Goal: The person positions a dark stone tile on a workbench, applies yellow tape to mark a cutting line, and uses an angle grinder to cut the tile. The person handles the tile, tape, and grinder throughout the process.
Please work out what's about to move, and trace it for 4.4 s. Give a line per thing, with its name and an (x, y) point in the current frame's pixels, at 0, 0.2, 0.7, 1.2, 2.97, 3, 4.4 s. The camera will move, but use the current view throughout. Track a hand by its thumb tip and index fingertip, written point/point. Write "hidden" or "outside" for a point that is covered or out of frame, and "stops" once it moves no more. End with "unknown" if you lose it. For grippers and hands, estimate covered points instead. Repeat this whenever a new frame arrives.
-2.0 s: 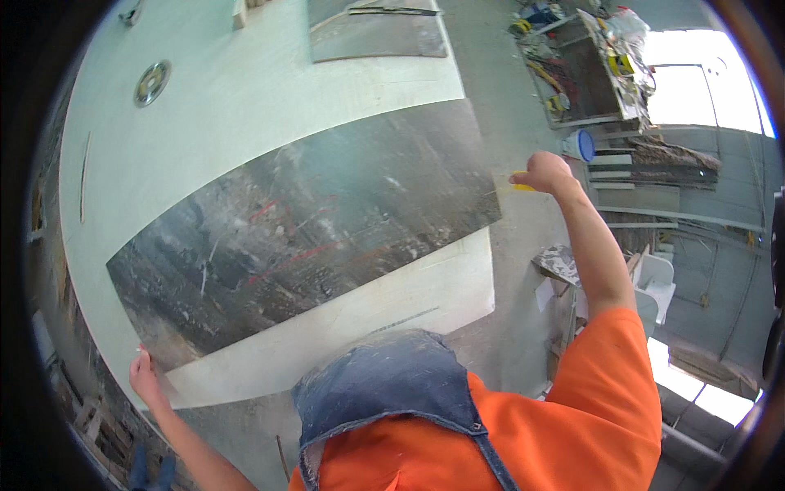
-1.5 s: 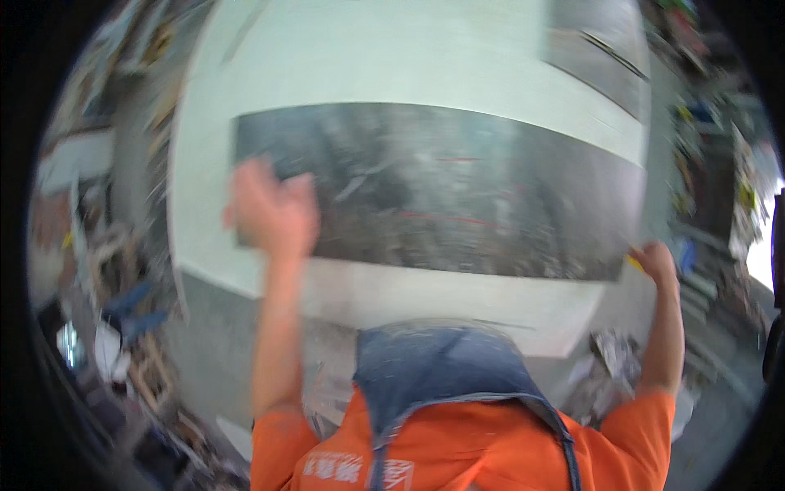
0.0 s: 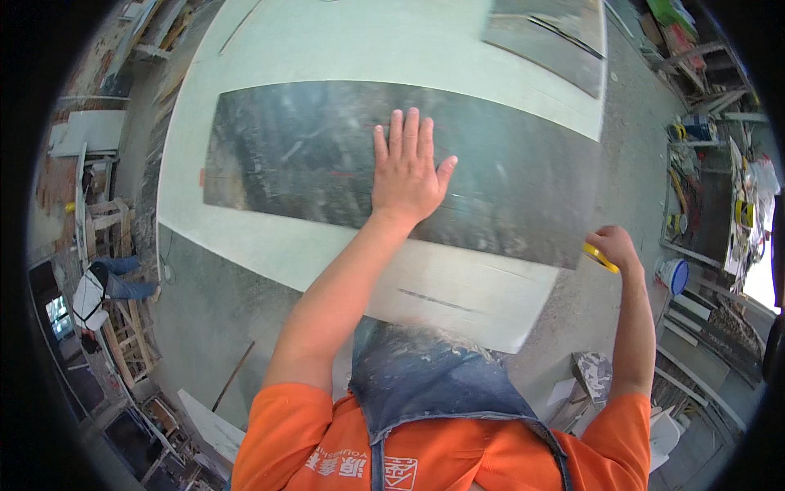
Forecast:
yellow tape roll: (601, 258) (587, 248) (586, 248) hidden (582, 239) (584, 241) (605, 239)
black utility knife: (565, 37) (565, 37) (565, 37) (565, 37) (594, 218) (595, 219) (599, 147)
left hand: (451, 159)/(426, 120) (554, 190)/(540, 150) (600, 205)/(587, 166) (613, 198)/(594, 160) (563, 228)/(560, 223) (564, 228)/(561, 223) (585, 233)/(582, 229)
right hand: (589, 237)/(597, 241) (575, 233)/(583, 234) (567, 230)/(566, 222) (557, 225)/(545, 209) (605, 187)/(588, 188) (603, 192)/(588, 191) (614, 150)/(600, 142)

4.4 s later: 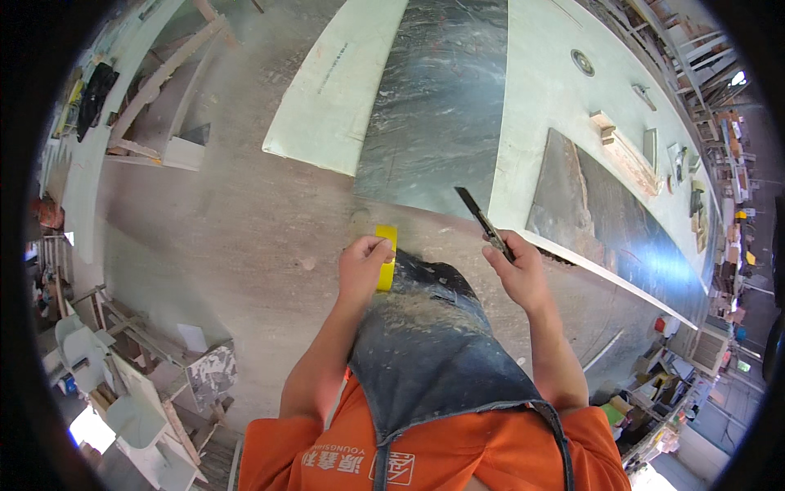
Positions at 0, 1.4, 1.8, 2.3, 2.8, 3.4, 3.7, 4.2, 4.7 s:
yellow tape roll: (385, 258) (149, 83) (178, 6) outside (470, 14) (469, 5) stops
black utility knife: (486, 225) (165, 134) outside (356, 25) outside outside outside outside outside
left hand: (386, 244)/(387, 247) (137, 110)/(146, 101) (185, 47)/(188, 28) outside (442, 20)/(456, 22) outside outside outside outside
right hand: (485, 252)/(487, 241) (151, 135)/(155, 126) (177, 28)/(192, 26) (322, 12)/(315, 24) outside outside outside outside outside

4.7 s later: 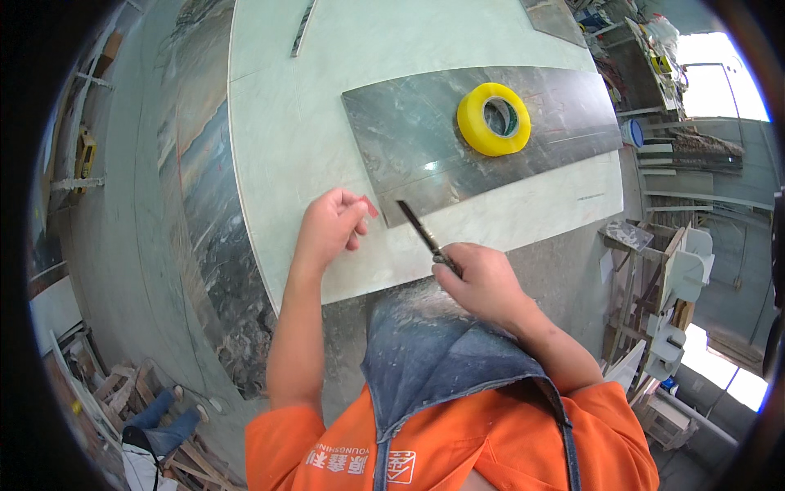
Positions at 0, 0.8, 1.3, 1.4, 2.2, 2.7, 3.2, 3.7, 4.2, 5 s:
dark marbled stone tile: (491, 130) (491, 130) (491, 130) (491, 130) (491, 130) (509, 124) stops
black utility knife: (427, 237) (585, 166) (614, 128) (610, 126) (622, 138) (608, 126) (610, 129) (606, 132) (603, 129) (609, 117)
left hand: (365, 205)/(364, 214) (399, 313)/(383, 298) (512, 273)/(490, 261) (515, 269)/(492, 257) (494, 247)/(473, 238) (341, 223)/(319, 221) (338, 225)/(321, 216) (332, 218)/(321, 215) (339, 210)/(328, 206) (351, 196)/(342, 197)
right hand: (441, 270)/(451, 268) (588, 191)/(583, 189) (619, 144)/(615, 144) (616, 142)/(612, 144) (627, 151)/(623, 151) (605, 141)/(603, 132) (607, 145)/(604, 135) (603, 149)/(602, 140) (601, 146)/(600, 136) (604, 132)/(602, 128)

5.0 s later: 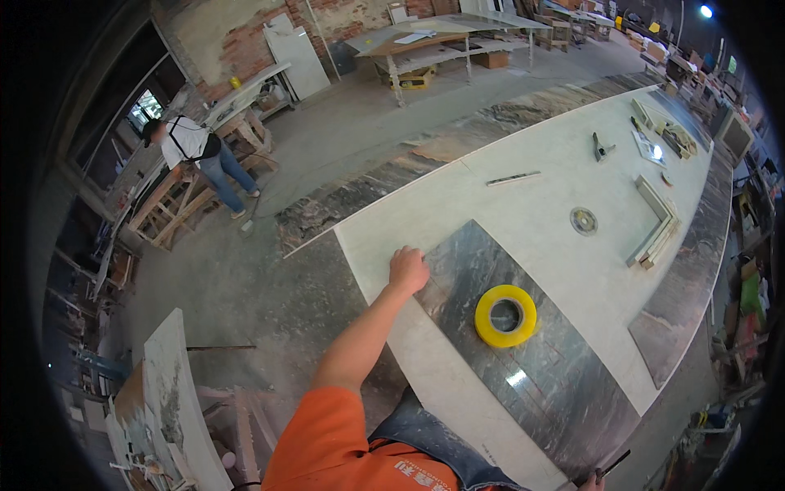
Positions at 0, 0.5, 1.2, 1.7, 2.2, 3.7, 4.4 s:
dark marbled stone tile: (530, 354) (532, 359) (519, 365) (523, 369) (510, 360) stops
black utility knife: (612, 465) (605, 464) (592, 485) outside (612, 440) hidden hidden
left hand: (422, 262)/(420, 259) (413, 258)/(411, 250) (415, 266)/(413, 257) (424, 265)/(421, 254) (423, 276)/(425, 262) (180, 132)/(181, 131) (197, 101)/(204, 95)
right hand: (592, 471)/(596, 468) (585, 473)/(591, 469) outside/(579, 486) outside (579, 443)/(586, 436) (298, 161)/(298, 164) (271, 126)/(271, 128)

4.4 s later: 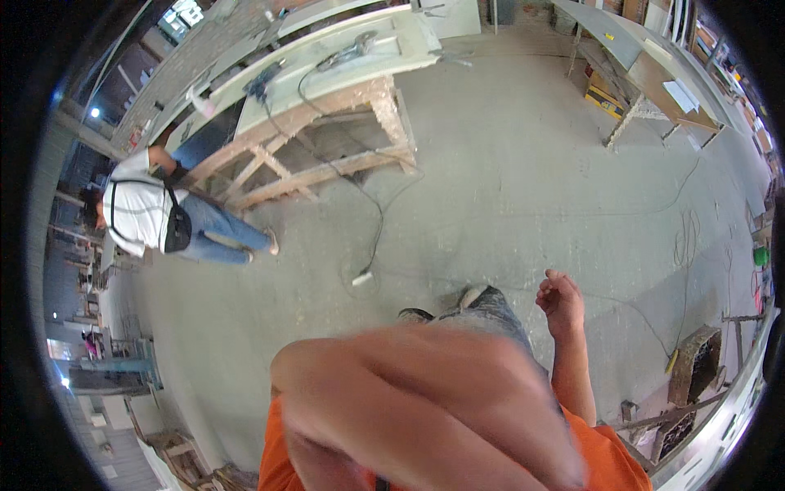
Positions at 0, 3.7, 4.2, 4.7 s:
right hand: (564, 278)/(557, 277) outside outside outside

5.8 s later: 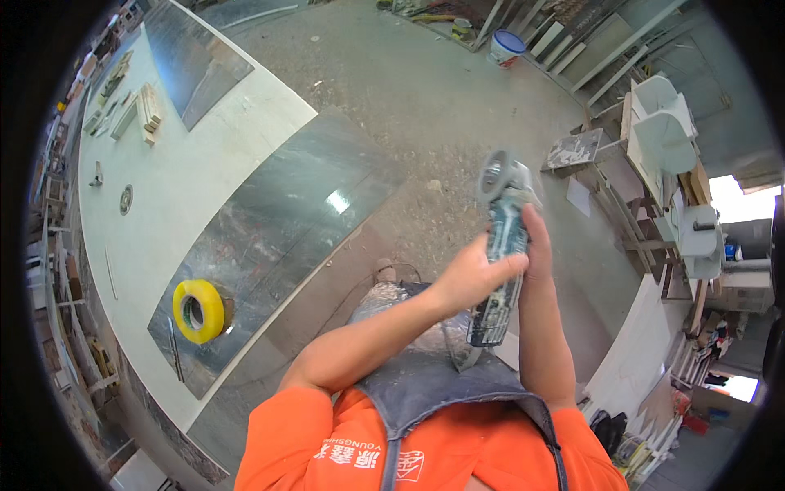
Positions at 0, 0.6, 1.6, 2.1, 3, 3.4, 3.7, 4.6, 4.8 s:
teal corded angle grinder: (503, 245) (476, 173) (448, 192) (454, 196) (453, 189) (451, 187) (456, 192) stops
left hand: (521, 257)/(515, 245) (481, 246)/(455, 214) (343, 196)/(321, 183) (342, 196)/(320, 182) unknown
right hand: (526, 211)/(509, 194) (459, 148)/(460, 127) (434, 192)/(430, 159) (440, 197)/(436, 164) (442, 163)/(425, 171) (439, 163)/(423, 169) (446, 171)/(428, 176) (447, 171)/(433, 180) (443, 166)/(429, 174)

